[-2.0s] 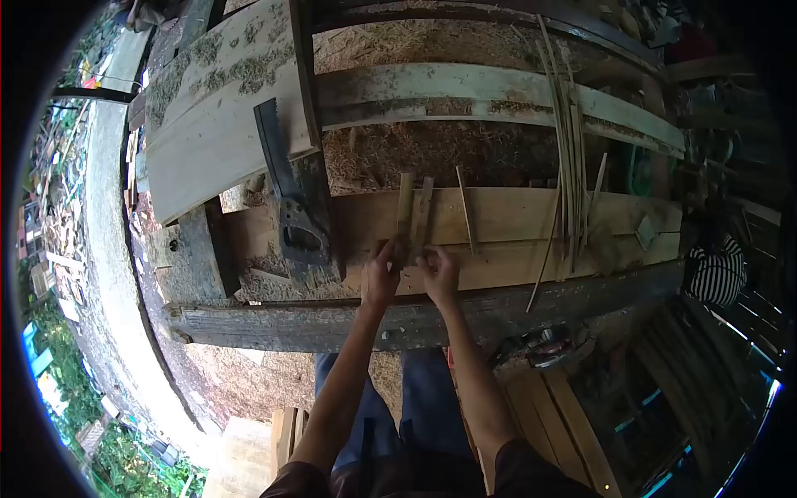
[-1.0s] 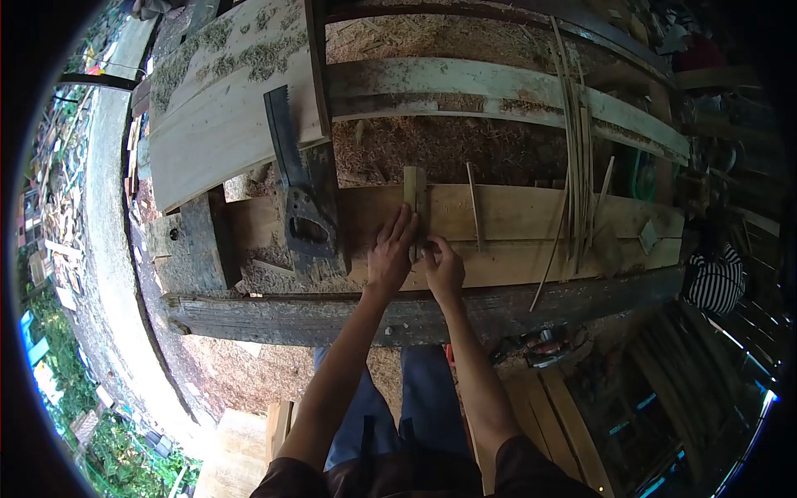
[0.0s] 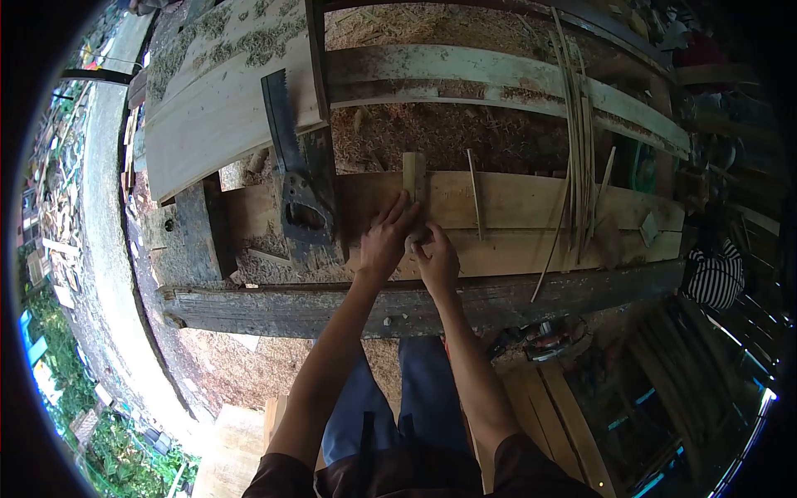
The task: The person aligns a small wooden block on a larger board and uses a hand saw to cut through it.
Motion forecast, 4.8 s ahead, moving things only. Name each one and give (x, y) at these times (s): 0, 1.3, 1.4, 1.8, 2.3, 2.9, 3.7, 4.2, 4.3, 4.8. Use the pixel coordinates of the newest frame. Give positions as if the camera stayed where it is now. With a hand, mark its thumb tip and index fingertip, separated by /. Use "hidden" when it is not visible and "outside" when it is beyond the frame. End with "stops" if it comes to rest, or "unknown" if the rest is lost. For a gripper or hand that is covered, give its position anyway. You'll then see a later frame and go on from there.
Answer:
short pale bamboo strip: (408, 199) (408, 201) (408, 201) (408, 201) (409, 201) (410, 203) (408, 205) (402, 221) (397, 222) (393, 221)
left hand: (399, 232)/(414, 204) (405, 237)/(416, 206) (406, 237)/(417, 205) (406, 237)/(416, 206) (406, 237)/(417, 207) (396, 244)/(399, 218) (383, 249)/(387, 224) (382, 256)/(385, 233) (381, 256)/(384, 232) (382, 265)/(387, 240)
right hand: (417, 243)/(428, 224) (413, 245)/(428, 223) (414, 245)/(429, 222) (414, 244)/(428, 223) (414, 243)/(429, 225) (416, 257)/(430, 250) (401, 248)/(415, 250) (401, 266)/(410, 264) (399, 269)/(408, 266) (405, 264)/(414, 263)

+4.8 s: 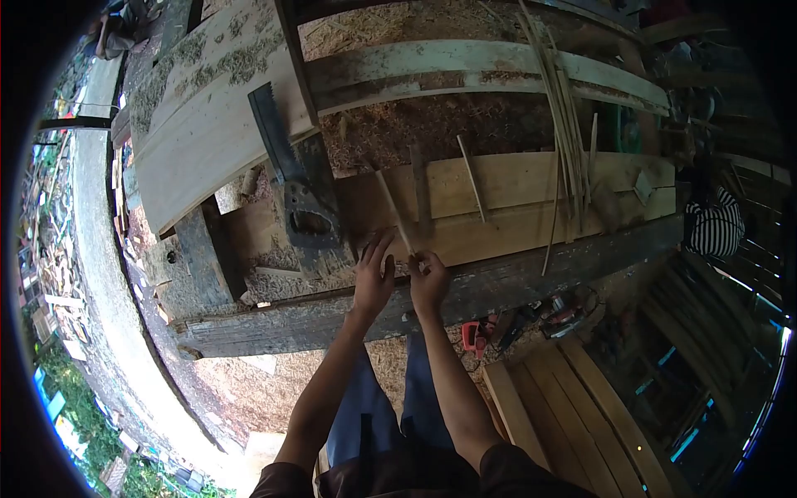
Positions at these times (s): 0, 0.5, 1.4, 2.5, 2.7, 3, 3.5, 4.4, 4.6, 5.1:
short pale bamboo strip: (396, 215) (382, 243) (213, 285) (222, 239) (214, 244) (221, 242) (216, 242) (219, 242) stops
short darker bamboo strip: (421, 189) (421, 189) (337, 237) (282, 199) (271, 206) (270, 214) (229, 238) stops
left hand: (392, 260)/(394, 234) (407, 260)/(418, 248) (240, 281)/(236, 262) (250, 243)/(257, 219) (245, 247)/(253, 224) (252, 245)/(252, 223) (203, 260)/(193, 246) (205, 259)/(199, 247) stops
right hand: (414, 256)/(423, 255) (451, 243)/(442, 247) (336, 290)/(346, 269) (305, 227)/(311, 213) (296, 236)/(300, 220) (300, 238)/(303, 222) (259, 236)/(249, 224) (268, 235)/(259, 211) stops

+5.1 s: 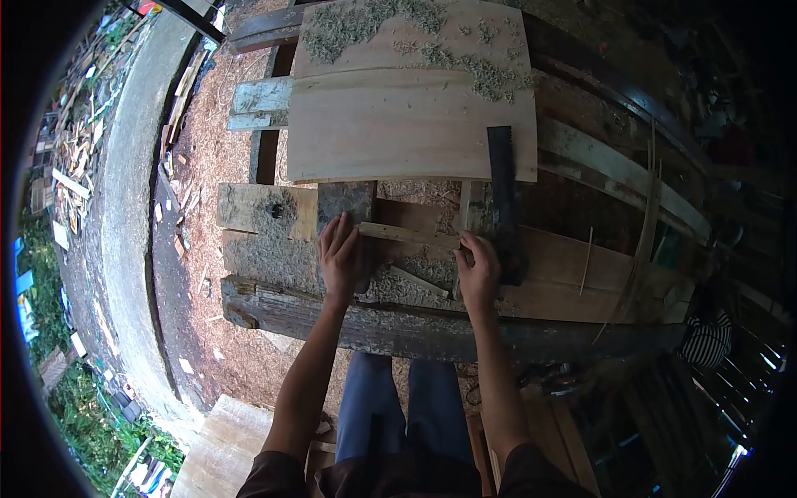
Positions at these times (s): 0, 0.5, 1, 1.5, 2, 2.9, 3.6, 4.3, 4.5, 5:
hand saw with dark handle: (504, 207) (504, 207) (504, 207) (504, 207) (504, 207) (504, 207) (503, 209) (468, 290) (466, 284) (462, 286)
short darker bamboo strip: (411, 237) (411, 236) (411, 237) (412, 236) (409, 236) (540, 245) (531, 252) stops
left hand: (360, 241)/(358, 227) (361, 241)/(357, 226) (359, 241)/(357, 227) (359, 241)/(357, 227) (359, 241)/(356, 227) (446, 260)/(460, 244) (431, 260)/(451, 242) (438, 263)/(453, 249) (444, 261)/(452, 249) (453, 251)/(432, 229)
right hand: (459, 251)/(465, 233) (458, 252)/(464, 235) (458, 253)/(465, 235) (456, 253)/(466, 234) (453, 253)/(460, 239) (544, 284)/(552, 281) (481, 272)/(503, 260) (477, 356)/(466, 354) (469, 343)/(461, 345) (465, 337)/(459, 343)

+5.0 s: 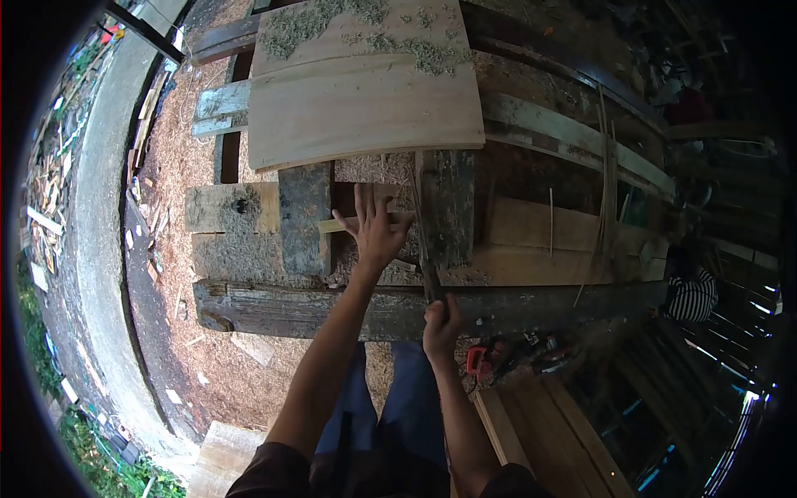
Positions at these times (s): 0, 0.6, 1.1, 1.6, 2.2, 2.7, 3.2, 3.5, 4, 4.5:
left hand: (413, 218)/(390, 201) (414, 215)/(371, 181) unknown

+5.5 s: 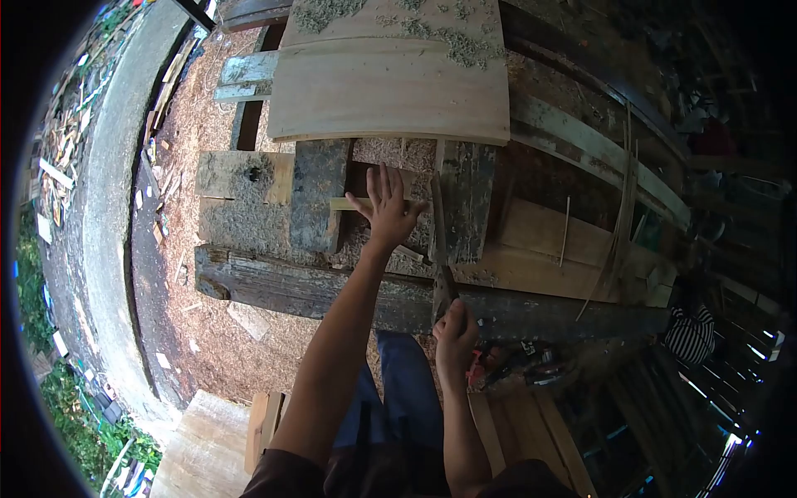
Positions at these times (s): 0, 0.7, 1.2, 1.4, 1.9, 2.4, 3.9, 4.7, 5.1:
hand saw with dark handle: (441, 253) (440, 266) (437, 230) (438, 244) (441, 248) (438, 248) (432, 261) (437, 223) (436, 232)
right hand: (457, 306)/(442, 323) (452, 313)/(437, 329) (448, 282)/(436, 299) (447, 285)/(435, 298) (453, 297)/(442, 318) (447, 290)/(434, 307) (432, 307)/(425, 323) (441, 278)/(433, 290) (440, 286)/(429, 303)

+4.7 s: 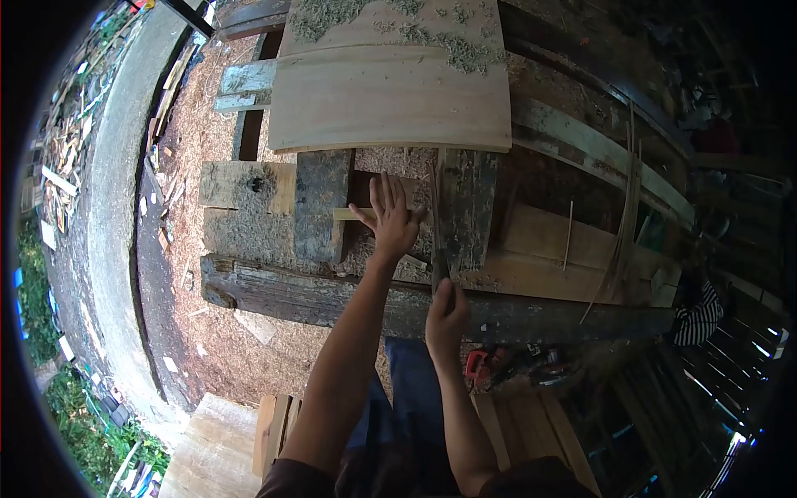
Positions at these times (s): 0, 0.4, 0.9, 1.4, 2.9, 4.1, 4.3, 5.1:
hand saw with dark handle: (438, 234) (438, 243) (437, 265) (438, 254) (438, 235) (442, 259) (440, 254) (444, 269)
right hand: (444, 289)/(435, 300) (442, 297)/(432, 313) (444, 315)/(432, 330) (444, 295)/(432, 306) (447, 288)/(435, 301) (454, 310)/(439, 321) (447, 304)/(436, 317) (447, 316)/(440, 328)

